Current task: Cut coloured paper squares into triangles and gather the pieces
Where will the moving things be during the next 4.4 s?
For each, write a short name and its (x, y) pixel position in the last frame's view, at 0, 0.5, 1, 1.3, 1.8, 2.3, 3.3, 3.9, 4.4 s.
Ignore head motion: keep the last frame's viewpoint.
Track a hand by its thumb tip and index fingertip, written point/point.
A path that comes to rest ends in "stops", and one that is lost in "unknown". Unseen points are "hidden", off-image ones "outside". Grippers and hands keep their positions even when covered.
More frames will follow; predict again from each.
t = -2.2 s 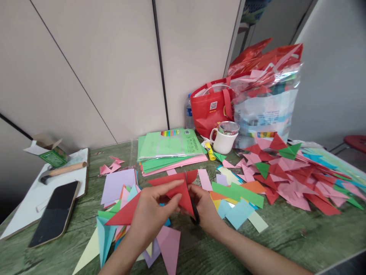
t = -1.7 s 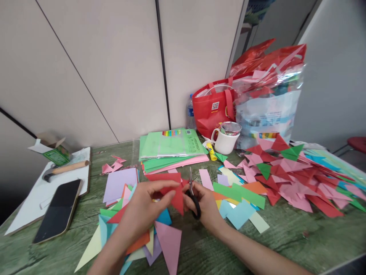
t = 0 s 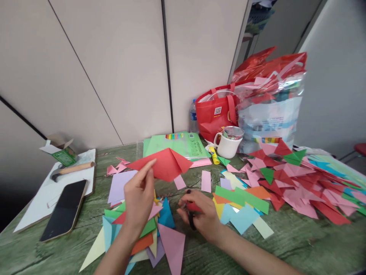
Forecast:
black-handled scissors: (190, 212) (187, 211) (188, 208) (188, 207) (189, 207) (189, 207) (190, 207) (191, 205) (191, 204)
creased red paper piece: (166, 164) (174, 166) (176, 167) (177, 167) (177, 168) (178, 167) (180, 168) (185, 172) (184, 172)
left hand: (155, 172)/(157, 163) (170, 176)/(166, 165) (179, 181)/(172, 166) (179, 182)/(173, 166) (179, 183)/(173, 167) (179, 183)/(173, 167) (173, 177)/(171, 168) (179, 183)/(180, 175) (180, 185)/(181, 175)
right hand: (181, 210)/(180, 205) (175, 223)/(173, 207) (175, 220)/(175, 206) (176, 219)/(175, 204) (176, 222)/(176, 204) (175, 220)/(176, 205) (176, 212)/(179, 208) (177, 212)/(180, 196) (177, 210)/(184, 201)

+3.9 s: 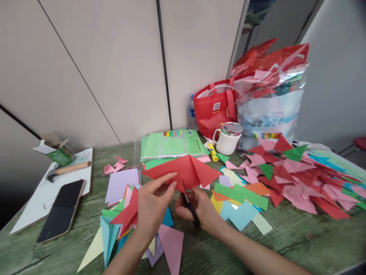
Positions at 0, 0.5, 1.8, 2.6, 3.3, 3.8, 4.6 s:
black-handled scissors: (189, 204) (189, 203) (184, 210) (185, 215) (192, 215) (192, 214) (193, 211)
creased red paper piece: (182, 171) (182, 171) (167, 173) (172, 180) (182, 182) stops
left hand: (176, 182)/(177, 173) (177, 184)/(178, 174) (159, 174)/(160, 165) (163, 178)/(166, 169) (177, 185)/(182, 174) stops
right hand: (174, 211)/(178, 195) (174, 210)/(182, 200) (174, 221)/(174, 207) (178, 238)/(168, 213) (173, 223)/(179, 212) (173, 219)/(182, 210) (174, 217)/(182, 211)

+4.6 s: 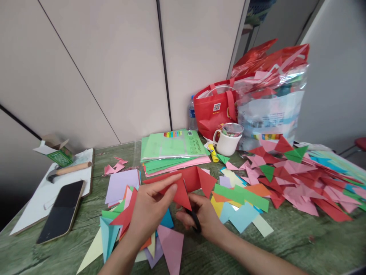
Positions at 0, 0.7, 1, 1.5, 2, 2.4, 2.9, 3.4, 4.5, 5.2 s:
black-handled scissors: (193, 213) (195, 213) (195, 213) (195, 211) (195, 210) (205, 196) (198, 192) (191, 209) (202, 196) (184, 214)
creased red paper piece: (181, 184) (182, 190) (182, 191) (182, 195) (182, 195) (134, 204) (147, 225) (128, 215) (128, 215) hidden
pointed red paper piece: hidden hidden hidden hidden hidden (191, 192) (190, 193) (179, 196) (181, 181) (165, 167)
left hand: (178, 186)/(182, 174) (181, 190)/(186, 178) (181, 190)/(187, 179) (182, 192)/(190, 183) (181, 192)/(190, 184) (145, 199)/(146, 205) (158, 191)/(155, 203) (182, 183)/(178, 175) (178, 187)/(181, 174) (171, 183)/(158, 161)
right hand: (174, 219)/(182, 212) (174, 217)/(180, 205) (175, 213)/(181, 206) (175, 215)/(182, 204) (177, 209)/(183, 206) (192, 191)/(194, 185) (198, 191)/(192, 181) (186, 208)/(182, 202) (185, 194)/(192, 185) (170, 233)/(174, 212)

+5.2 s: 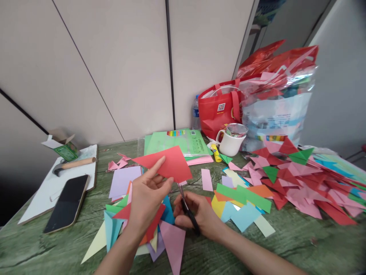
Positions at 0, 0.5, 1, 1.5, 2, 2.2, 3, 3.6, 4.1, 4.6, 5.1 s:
black-handled scissors: (187, 209) (190, 209) (191, 210) (191, 210) (190, 207) (190, 205) (191, 206) (191, 204) stops
pointed red paper piece: (170, 163) (173, 166) (175, 167) (176, 166) (176, 166) (176, 166) (181, 171) (181, 171) (184, 173) stops
left hand: (175, 179)/(163, 157) (179, 181)/(167, 159) (181, 183)/(171, 160) (181, 182)/(170, 159) (182, 183)/(171, 159) (181, 183)/(172, 160) (182, 183)/(181, 167) (182, 185)/(181, 169) (184, 186)/(184, 172) stops
right hand: (174, 227)/(177, 207) (176, 223)/(178, 206) (176, 226)/(179, 207) (177, 226)/(178, 207) (175, 218)/(180, 208) (175, 217)/(181, 211) (176, 217)/(178, 202) (176, 214)/(180, 206) (177, 215)/(180, 200) (177, 213)/(184, 205) (176, 213)/(185, 206)

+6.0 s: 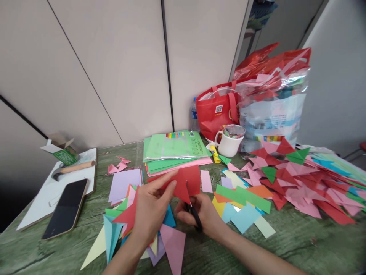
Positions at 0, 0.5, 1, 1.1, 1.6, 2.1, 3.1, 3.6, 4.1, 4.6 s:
black-handled scissors: (192, 209) (192, 209) (193, 208) (193, 208) (194, 211) (194, 211) (198, 209) (196, 208) (195, 219) (196, 265)
pointed red paper piece: (181, 183) (181, 181) (180, 181) (181, 181) (182, 184) (183, 187) (184, 192) (184, 191) (136, 209) (131, 200)
left hand: (177, 182)/(178, 171) (177, 182)/(177, 170) (176, 183)/(177, 171) (177, 182)/(177, 170) (177, 183)/(180, 171) (180, 184)/(180, 170) (183, 189)/(188, 177) (184, 189)/(189, 177) (136, 199)/(144, 195) (169, 192)/(174, 173)
right hand: (176, 217)/(179, 210) (176, 215)/(182, 211) (177, 216)/(182, 208) (177, 214)/(181, 208) (178, 216)/(183, 213) (178, 214)/(186, 212) (179, 208)/(179, 198) (181, 205)/(184, 204) (185, 216)/(184, 202) (193, 254)/(179, 236)

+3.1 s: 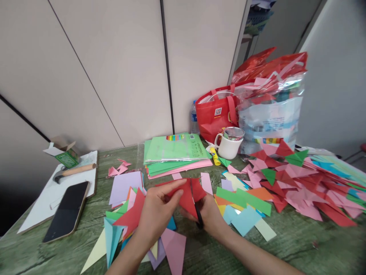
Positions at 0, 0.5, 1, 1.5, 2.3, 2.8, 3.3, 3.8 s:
black-handled scissors: (197, 209) (196, 208) (194, 216) (192, 251) (204, 242) stops
pointed red paper piece: (185, 194) (184, 194) (136, 212) (131, 202) stops
bunch of coloured paper offcuts: (242, 205) (242, 205) (242, 205) (242, 205) (225, 198) (233, 190) (247, 192) (242, 213)
left hand: (183, 191)/(189, 180) (184, 191)/(189, 179) (137, 202)/(144, 197) (169, 194)/(174, 175) (224, 199)/(216, 175) (225, 186)/(224, 164) (262, 96)/(274, 75) unknown
right hand: (179, 210)/(179, 200) (181, 207)/(185, 206) (186, 218)/(184, 204) (194, 257)/(180, 239) (217, 207)/(211, 177) (223, 188)/(221, 192) (236, 185)/(233, 191) (232, 206)/(237, 211)

